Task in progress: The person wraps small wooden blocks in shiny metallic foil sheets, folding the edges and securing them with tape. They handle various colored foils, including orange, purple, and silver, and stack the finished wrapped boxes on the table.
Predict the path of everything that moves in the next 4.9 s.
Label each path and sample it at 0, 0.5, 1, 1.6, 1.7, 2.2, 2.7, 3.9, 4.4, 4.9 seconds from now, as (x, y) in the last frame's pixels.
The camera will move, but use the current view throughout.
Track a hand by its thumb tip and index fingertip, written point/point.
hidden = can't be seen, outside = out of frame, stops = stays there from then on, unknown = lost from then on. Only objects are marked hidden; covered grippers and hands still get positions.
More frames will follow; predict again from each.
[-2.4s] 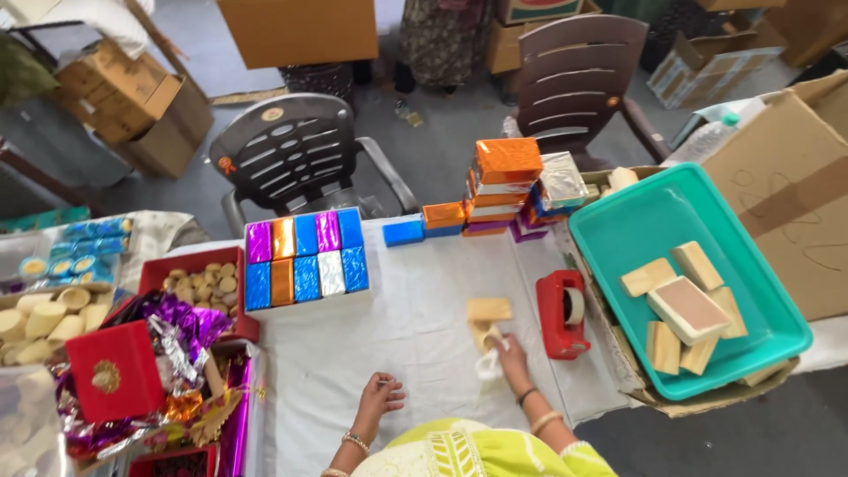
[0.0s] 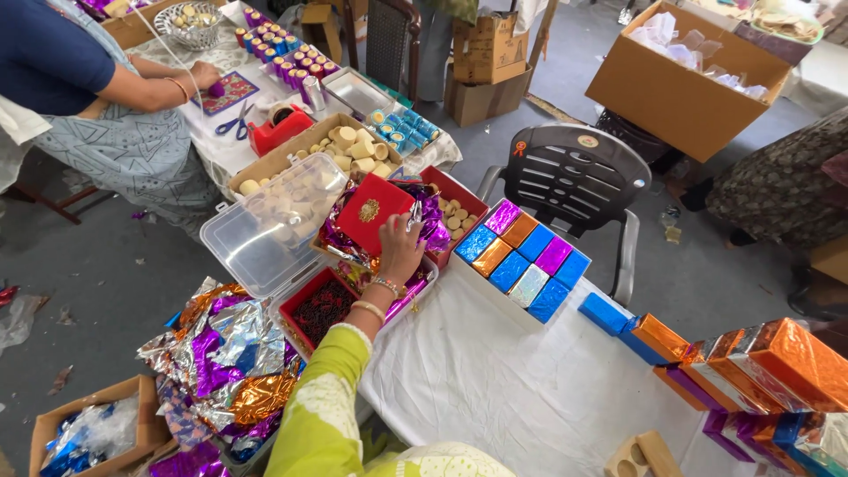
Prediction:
purple and silver foil sheet: (429, 220) (429, 220) (429, 220) (432, 230) (434, 234) (443, 253) (466, 297) (575, 424) (574, 432) (590, 410)
left hand: (424, 242)/(419, 225) (407, 234)/(402, 229) (417, 240)/(414, 221) (418, 236)/(416, 212) (412, 235)/(415, 209) (427, 246)/(434, 222) (433, 269)/(452, 248) (572, 414)/(578, 402) (563, 430)/(573, 427) (570, 389)/(574, 382)

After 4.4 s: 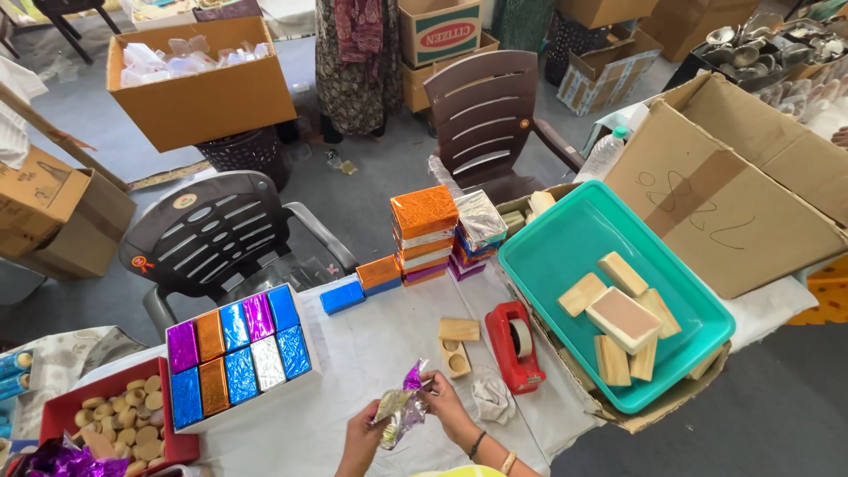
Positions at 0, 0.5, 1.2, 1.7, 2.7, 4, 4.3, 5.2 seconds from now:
purple and silver foil sheet: (401, 405) (393, 376) (410, 381) (376, 394) (388, 398) (385, 417) (384, 411) (370, 418)
wooden block with two round holes: (454, 356) (454, 356) (454, 356) (454, 356) (454, 356) (454, 356) (452, 356) (389, 380)
left hand: (392, 419)/(394, 408) (360, 395)/(359, 383) (369, 397)/(356, 370) (368, 402)/(362, 379) (370, 407)/(367, 401) (381, 464)/(384, 426) (385, 456)/(385, 420) outside/(305, 467)
right hand: (417, 391)/(418, 381) (436, 369)/(434, 358) (457, 361)/(459, 355) (388, 382)/(388, 353) (398, 362)/(393, 362) (456, 382)/(459, 363) (454, 379)/(454, 369) (434, 425)/(429, 406)

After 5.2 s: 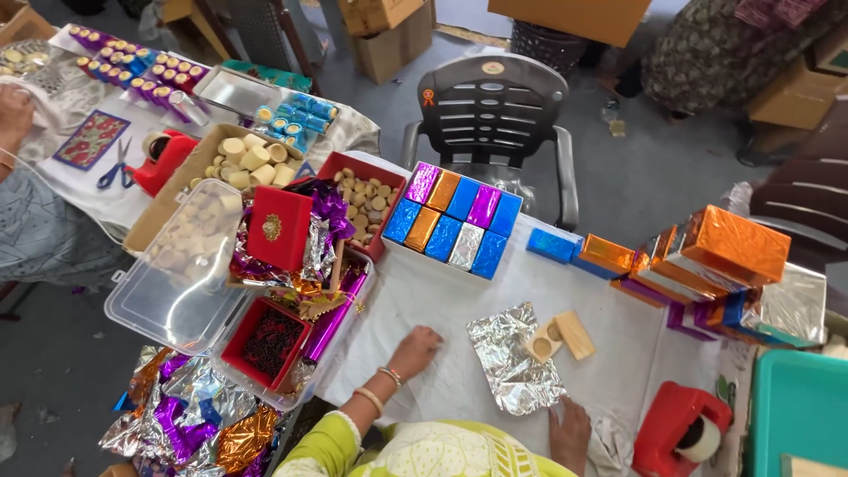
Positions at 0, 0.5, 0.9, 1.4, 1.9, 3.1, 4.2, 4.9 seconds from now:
crumpled white cloth: (610, 443) (610, 443) (610, 443) (610, 443) (610, 443) (557, 367) (592, 416) (616, 410)
small round wooden disc: hidden hidden hidden hidden hidden (462, 290) (507, 354) (479, 359)
left hand: (438, 349)/(443, 340) (376, 210)/(377, 205) (374, 207)/(374, 202) (370, 208)/(371, 205) (368, 206)/(370, 206) (460, 294)/(468, 286) (499, 347)/(515, 350) (486, 367)/(491, 351)
right hand: (552, 409)/(562, 393) (545, 418)/(551, 405) (539, 420)/(554, 408) (540, 416)/(556, 412) (538, 411)/(555, 407) (541, 363)/(545, 352) (516, 374)/(526, 355) (549, 337)/(559, 327)

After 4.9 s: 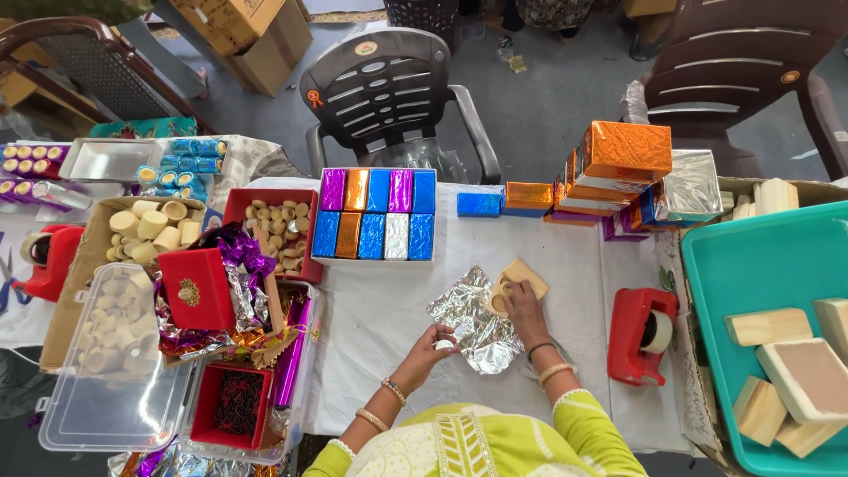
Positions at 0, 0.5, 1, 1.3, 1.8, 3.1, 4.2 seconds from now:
left hand: (453, 349)/(453, 332) (446, 348)/(447, 332) (484, 330)/(499, 309) (485, 325)/(497, 307) (484, 326)/(496, 308) (498, 302)/(505, 298) (478, 343)/(495, 316)
right hand: (502, 298)/(508, 285) (502, 294)/(509, 287) (503, 293)/(511, 284) (507, 292)/(512, 280) (516, 295)/(510, 285) (501, 313)/(500, 299) (534, 284)/(542, 257)

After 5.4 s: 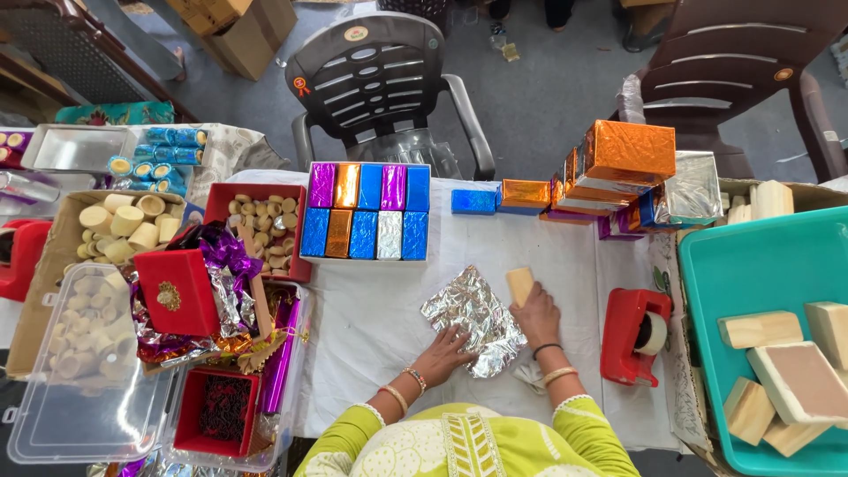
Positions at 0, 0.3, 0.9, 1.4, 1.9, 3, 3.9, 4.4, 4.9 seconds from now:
wooden block with two round holes: (522, 291) (528, 293) (528, 293) (528, 293) (528, 293) (528, 293) (471, 326) (469, 333) (472, 336)
flat wooden lid block: (521, 285) (527, 288) (527, 288) (527, 288) (527, 288) (527, 288) (471, 322) (469, 329) (472, 332)
crumpled white cloth: (531, 375) (531, 375) (585, 355) (577, 353) stops
left hand: (459, 358)/(476, 353) (459, 363)/(476, 363) (442, 353)/(450, 350) (444, 348)/(449, 342) (460, 341)/(455, 317) (458, 348)/(459, 303) (456, 349)/(453, 295) (448, 347)/(449, 303) (447, 352)/(444, 337)
right hand: (512, 305)/(533, 286) (513, 332)/(531, 311) (565, 367)/(561, 342) (499, 353)/(488, 342) (507, 311)/(501, 307) (466, 350)/(471, 309) (483, 339)/(478, 305) (479, 344)/(470, 315) (494, 319)/(507, 297)

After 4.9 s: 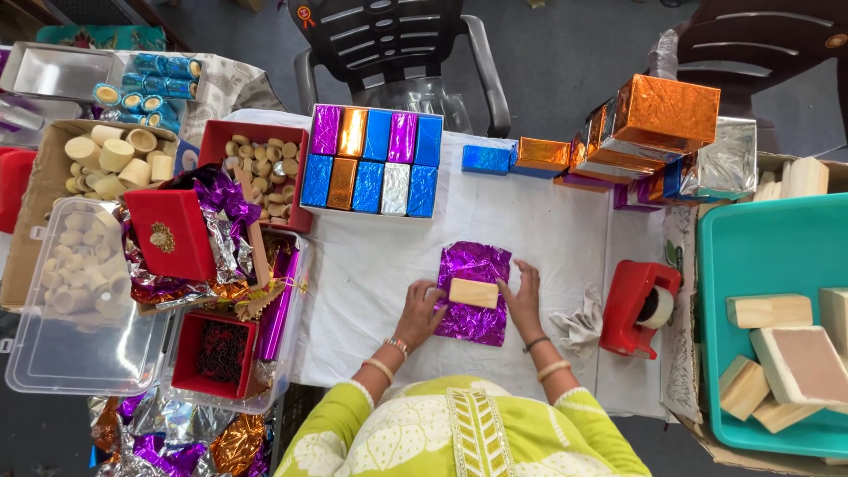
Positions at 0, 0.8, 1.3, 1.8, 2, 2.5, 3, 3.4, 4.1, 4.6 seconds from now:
left hand: (447, 311)/(445, 296) (456, 304)/(462, 299) (444, 298)/(452, 291) (447, 305)/(455, 295) (455, 310)/(465, 299) (467, 299)/(468, 286) (463, 294)/(465, 285) stops
right hand: (496, 280)/(511, 259) (479, 293)/(476, 289) (483, 308)/(472, 296) (483, 311)/(473, 300) (483, 312)/(473, 300) (488, 320)/(472, 296) (501, 271)/(511, 264) (503, 273)/(512, 261) (510, 279)/(507, 269) (476, 298)/(477, 284)

